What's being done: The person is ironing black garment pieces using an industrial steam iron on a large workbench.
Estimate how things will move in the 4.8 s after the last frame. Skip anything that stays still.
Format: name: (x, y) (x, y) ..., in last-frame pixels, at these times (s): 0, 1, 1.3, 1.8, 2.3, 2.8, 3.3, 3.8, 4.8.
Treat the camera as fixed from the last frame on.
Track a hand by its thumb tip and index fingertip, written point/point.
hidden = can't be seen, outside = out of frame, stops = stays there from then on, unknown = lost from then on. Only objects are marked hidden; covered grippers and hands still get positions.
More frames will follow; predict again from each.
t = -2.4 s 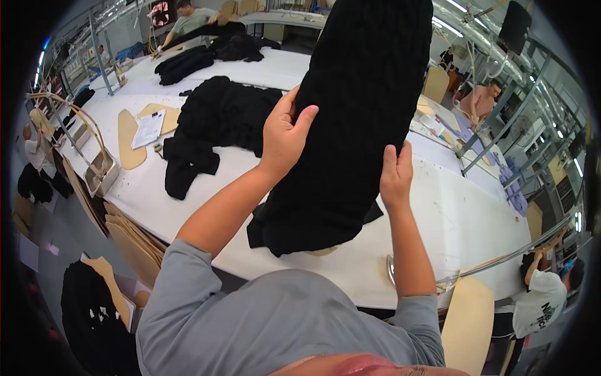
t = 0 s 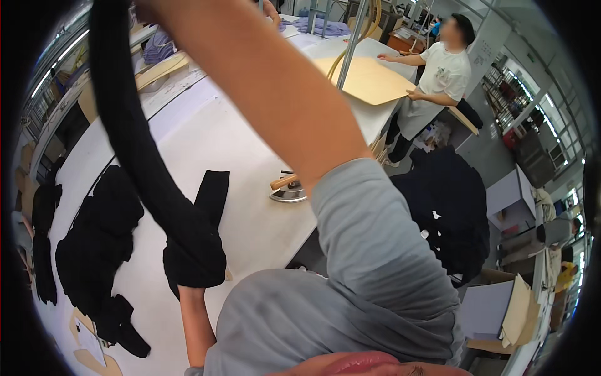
black knit garment: (164, 197) (220, 177) (222, 174) (218, 174) (216, 173) (210, 173) (205, 184) (210, 214) (157, 282)
long wooden shaping board: hidden (252, 27) (251, 37) (244, 39) (241, 35) (229, 37) hidden hidden hidden
left hand: (178, 253)/(176, 249) (189, 269)/(185, 262) (190, 266)/(187, 261) (191, 263)/(187, 257) (188, 266)/(185, 260) (189, 273)/(186, 269) (192, 279)/(186, 271) (212, 291)/(208, 285) (172, 350)/(161, 338)

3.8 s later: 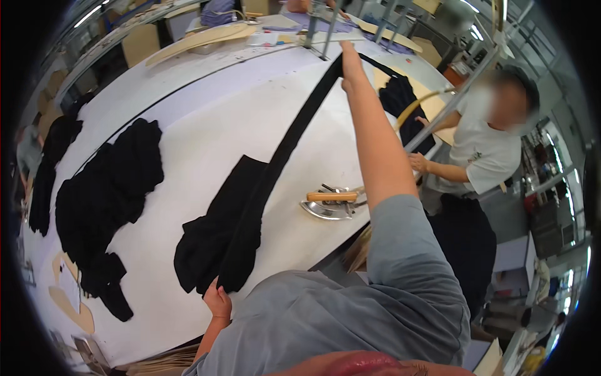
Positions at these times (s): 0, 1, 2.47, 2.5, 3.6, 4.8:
black knit garment: (239, 216) (165, 270) (213, 279) (214, 280) (198, 283) (182, 284)
steam iron with wooden handle: (329, 204) (329, 204) (312, 189) (306, 184) (206, 285) (194, 318)
left hand: (218, 286)/(215, 278) (160, 331)/(151, 317) (219, 335)/(191, 323) (219, 334)/(191, 320) (171, 299)/(177, 301) (170, 318)/(170, 309)
right hand: (340, 38)/(333, 48) (252, 76)/(243, 82) (324, 183)/(324, 168) (320, 178)/(320, 165) (225, 277)/(235, 268) (211, 311)/(215, 300)

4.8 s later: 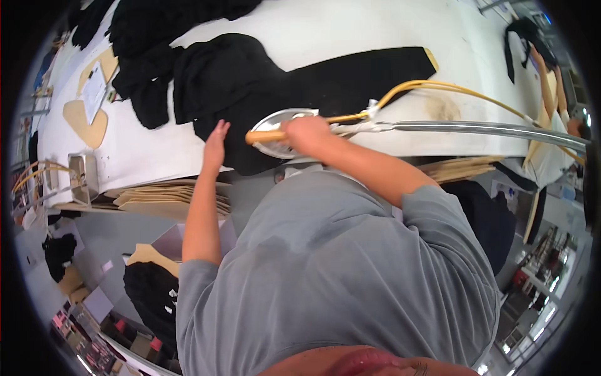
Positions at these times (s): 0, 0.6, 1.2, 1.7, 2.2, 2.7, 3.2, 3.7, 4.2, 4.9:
black knit garment: (258, 99) (295, 104) (301, 89) (257, 121) (298, 96) (299, 69) (311, 89) (398, 36) stops
long wooden shaping board: (432, 59) (424, 44) (415, 27) (408, 28) (411, 23) (412, 27) (414, 29) (410, 33) (410, 33) hidden
steam iron with wooden handle: (280, 133) (422, 65) (387, 36) (268, 93) (406, 53) (257, 99) (380, 30) (441, 56) (442, 58) (262, 87)
left hand: (219, 131)/(222, 122) (222, 179)/(221, 151) (266, 163)/(271, 141) (273, 171)/(276, 162) (266, 174)/(268, 167) (269, 171)/(270, 164) (269, 178)/(264, 163) (400, 63)/(405, 43) (360, 31)/(357, 11) (181, 183)/(181, 173)
right hand: (285, 140)/(297, 130) (422, 66)/(429, 74) (386, 35)/(396, 42) (276, 96)/(292, 89) (410, 54)/(418, 63) (262, 106)/(272, 98) (376, 30)/(384, 34) (443, 73)/(448, 60) (443, 63)/(447, 64) (257, 98)/(267, 88)

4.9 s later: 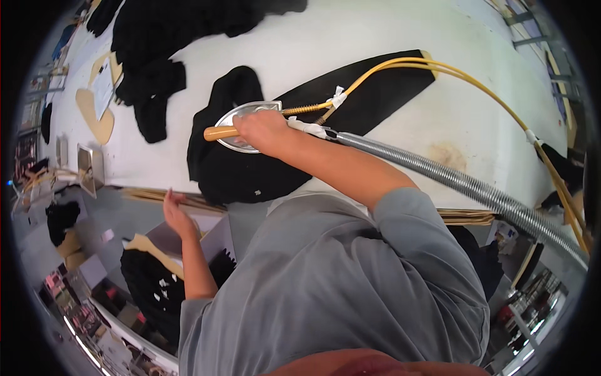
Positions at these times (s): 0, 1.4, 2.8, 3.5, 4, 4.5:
black knit garment: (263, 164) (289, 137) (319, 65) (301, 94) (325, 63) (336, 110)
long wooden shaping board: hidden (445, 75) (213, 130) (222, 165) (339, 144) (371, 202)
steam iron with wooden handle: (242, 129) (457, 158) stops
left hand: (171, 203)/(173, 192) (230, 189)/(228, 185) (160, 156)/(185, 140) (170, 200)/(178, 199) (221, 119)/(217, 115) (256, 170)/(248, 162)
right hand: (241, 135)/(251, 125) (291, 112)/(290, 95) (305, 123)/(296, 111) (315, 126)/(326, 108) (379, 147)/(380, 143) (412, 188)/(406, 191)

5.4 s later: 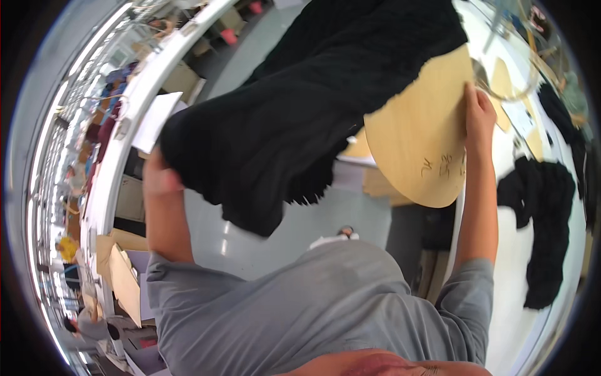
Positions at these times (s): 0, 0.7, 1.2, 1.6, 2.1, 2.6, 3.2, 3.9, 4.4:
black knit garment: (300, 113) (335, 91) (335, 91) hidden hidden hidden hidden hidden hidden
long wooden shaping board: (423, 132) (471, 262) (472, 329) (470, 331) (450, 335) (450, 335) (450, 335) (450, 335) (458, 336)
black knit garment: (521, 191) (521, 191) (522, 191) (527, 159) (501, 222) (489, 251) (488, 256) (485, 256) (482, 247)
left hand: (167, 184)/(192, 123) (337, 197)/(335, 190) (504, 196)/(518, 194) (564, 107)/(561, 96) (465, 248)/(469, 243) (452, 278)/(458, 271) (453, 278)/(458, 269) (445, 292)/(451, 285) (474, 270)/(476, 268)
right hand: (470, 85)/(464, 94) (471, 314)/(463, 324) (436, 363)/(426, 361) (432, 365)/(423, 363) outside (318, 365)/(318, 366) (296, 371)/(297, 370) (355, 374)/(359, 373) (433, 356)/(428, 357)

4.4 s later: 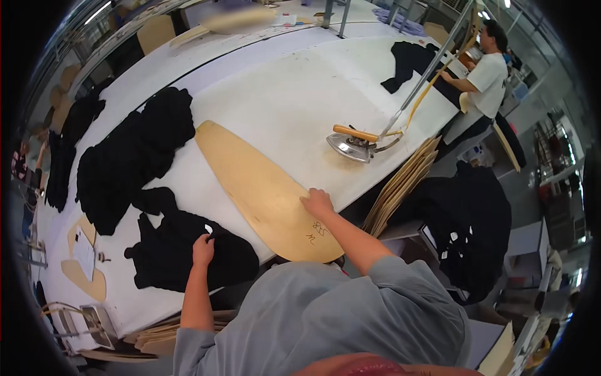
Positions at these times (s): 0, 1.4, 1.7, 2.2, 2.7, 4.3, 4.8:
long wooden shaping board: (268, 197) (225, 209) (218, 214) (219, 213) (222, 212) (231, 238) (150, 100)
black knit garment: (188, 252) (146, 243) (147, 248) (149, 247) (152, 248) (139, 139) (141, 119)
left hand: (210, 241)/(206, 236) (84, 189)/(84, 187) (92, 190)/(91, 187) (110, 184)/(108, 179) (118, 179)/(115, 173) (102, 127)/(112, 127) unknown
right hand: (305, 199)/(311, 195) (290, 199)/(298, 196) (276, 203)/(285, 200) (265, 201)/(273, 198) (262, 201)/(270, 198) (175, 42)/(176, 51) unknown

